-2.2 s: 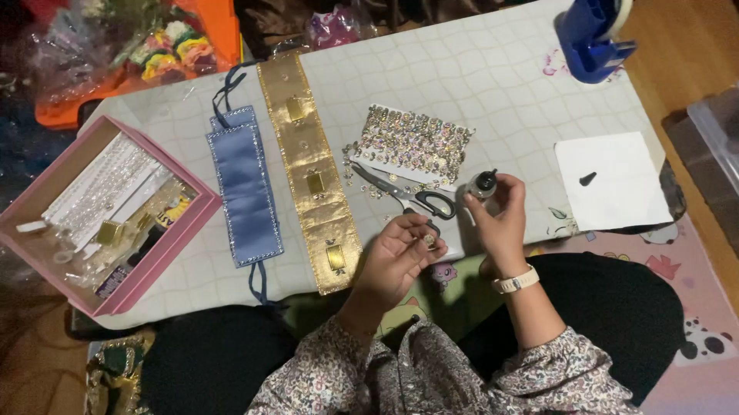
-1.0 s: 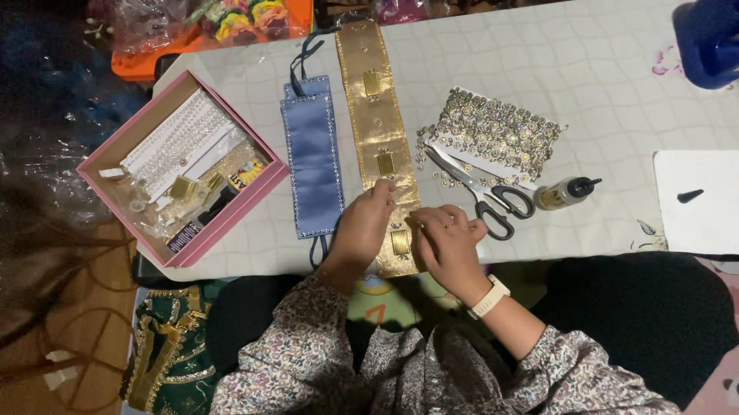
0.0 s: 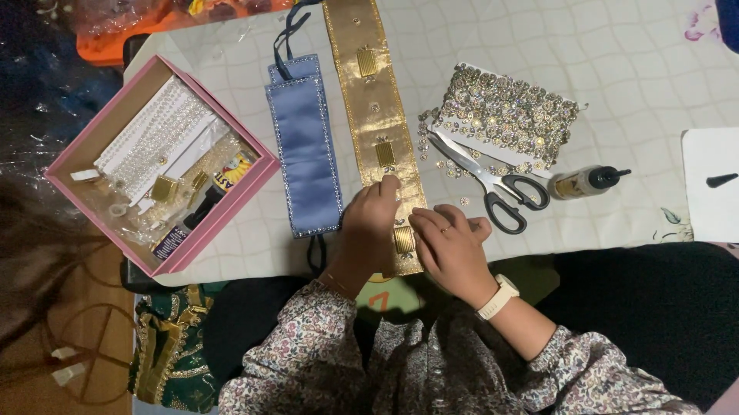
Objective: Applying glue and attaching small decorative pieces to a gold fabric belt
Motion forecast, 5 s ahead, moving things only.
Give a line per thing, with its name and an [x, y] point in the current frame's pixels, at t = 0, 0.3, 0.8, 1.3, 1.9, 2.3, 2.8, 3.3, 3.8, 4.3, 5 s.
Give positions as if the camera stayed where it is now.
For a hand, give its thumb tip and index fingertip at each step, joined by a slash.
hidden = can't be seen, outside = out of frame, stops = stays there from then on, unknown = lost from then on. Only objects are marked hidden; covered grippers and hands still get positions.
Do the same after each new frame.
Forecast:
left hand: [397, 195]/[395, 188] [380, 208]/[388, 195] [374, 236]/[391, 199] stops
right hand: [416, 237]/[407, 218] [416, 238]/[407, 216] [407, 226]/[398, 207] [408, 226]/[392, 204] [410, 225]/[394, 205] [407, 226]/[393, 206] [407, 226]/[393, 206] [407, 228]/[402, 207] [407, 229]/[391, 208] stops

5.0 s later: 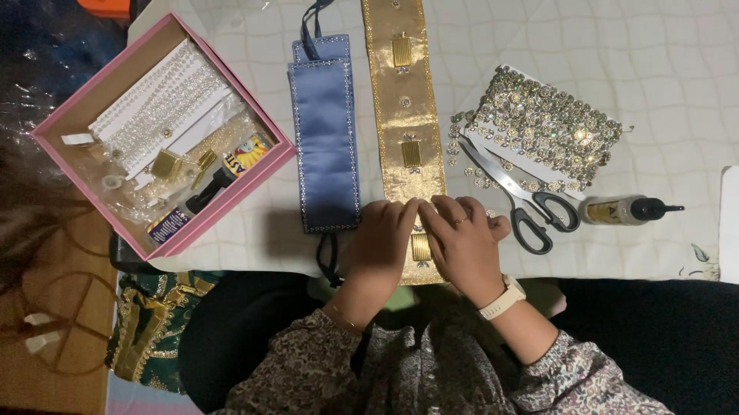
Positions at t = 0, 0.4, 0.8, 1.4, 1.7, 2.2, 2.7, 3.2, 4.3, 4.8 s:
left hand: [398, 235]/[417, 200] [400, 234]/[416, 202] [403, 236]/[418, 205] [403, 226]/[418, 202] [408, 225]/[418, 204] [409, 233]/[414, 215] [403, 233]/[418, 208] [397, 235]/[415, 210] [391, 228]/[405, 207] [392, 234]/[404, 210]

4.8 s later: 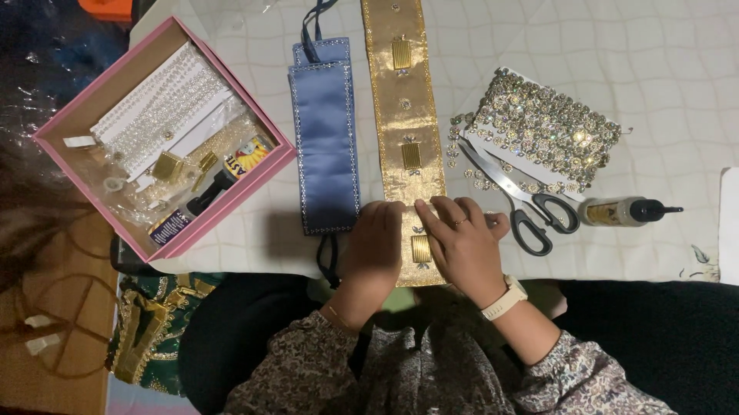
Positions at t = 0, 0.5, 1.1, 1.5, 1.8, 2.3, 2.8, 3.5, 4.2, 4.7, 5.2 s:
left hand: [390, 234]/[403, 211] [394, 229]/[405, 207] [393, 222]/[406, 208] [388, 237]/[404, 212] [391, 231]/[405, 212] [391, 228]/[406, 212] [394, 237]/[406, 213] [388, 235]/[407, 212] [399, 231]/[405, 218] [405, 210]/[397, 205] [404, 203]/[389, 201]
right hand: [429, 230]/[412, 204] [435, 229]/[421, 197] [431, 231]/[413, 201] [432, 230]/[411, 200] [432, 231]/[411, 202] [429, 229]/[412, 204] [432, 228]/[416, 194] [434, 227]/[422, 194] [433, 229]/[426, 190] [429, 230]/[413, 205] [430, 228]/[413, 198]

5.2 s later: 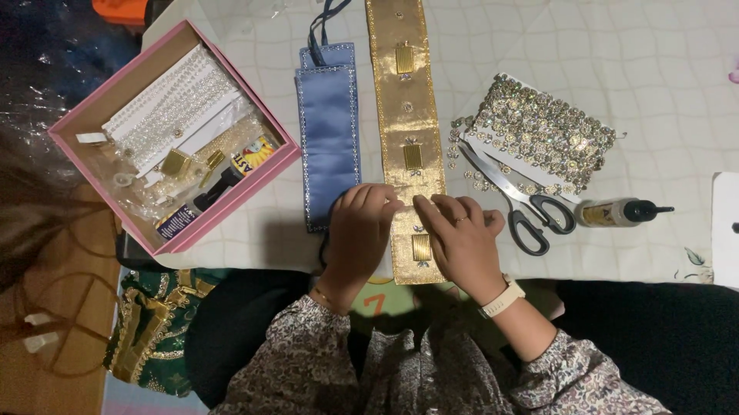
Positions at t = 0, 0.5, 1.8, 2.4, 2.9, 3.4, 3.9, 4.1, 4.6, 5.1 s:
left hand: [406, 202]/[391, 202] [395, 196]/[394, 194] [407, 234]/[417, 208] [399, 236]/[413, 221] [399, 235]/[413, 222] [392, 238]/[410, 223] [392, 234]/[409, 211] [393, 235]/[411, 208] [388, 235]/[410, 206] [391, 234]/[423, 207]
right hand: [432, 229]/[415, 198] [432, 229]/[414, 201] [436, 229]/[430, 192] [435, 228]/[426, 195] [434, 228]/[417, 205] stops

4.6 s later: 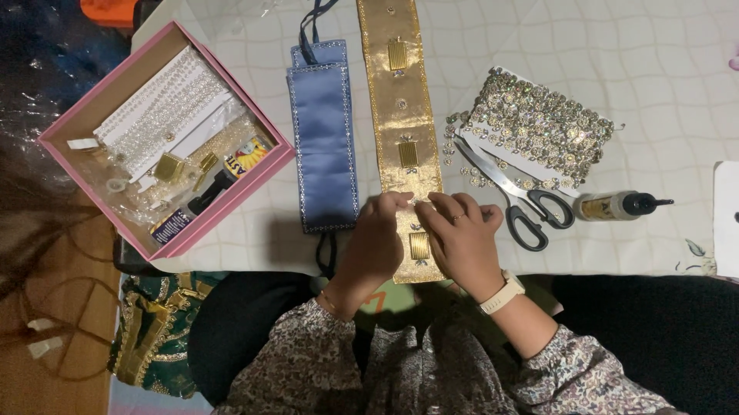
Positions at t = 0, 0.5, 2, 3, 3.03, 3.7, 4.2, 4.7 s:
left hand: [385, 234]/[406, 203] [388, 232]/[420, 205] [395, 236]/[413, 218] [407, 229]/[412, 217] [407, 228]/[412, 216] [406, 227]/[412, 214] [404, 224]/[412, 213] [398, 231]/[411, 208]

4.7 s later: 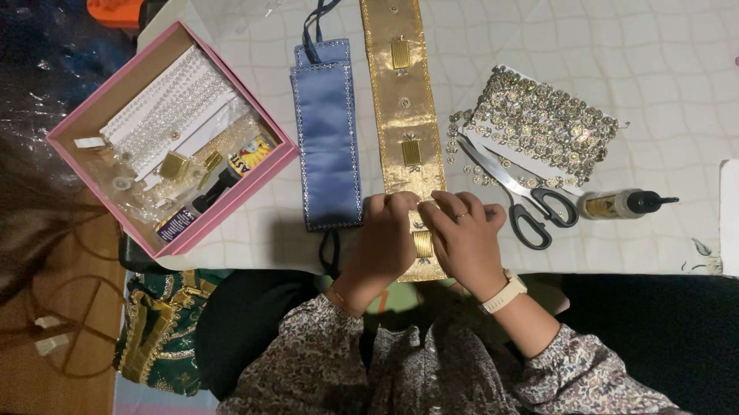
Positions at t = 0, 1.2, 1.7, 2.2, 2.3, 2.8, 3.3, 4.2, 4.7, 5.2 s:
left hand: [402, 230]/[415, 207] [410, 231]/[432, 216] [405, 229]/[425, 207] [401, 232]/[420, 200] [401, 232]/[420, 202] [393, 229]/[410, 199] stops

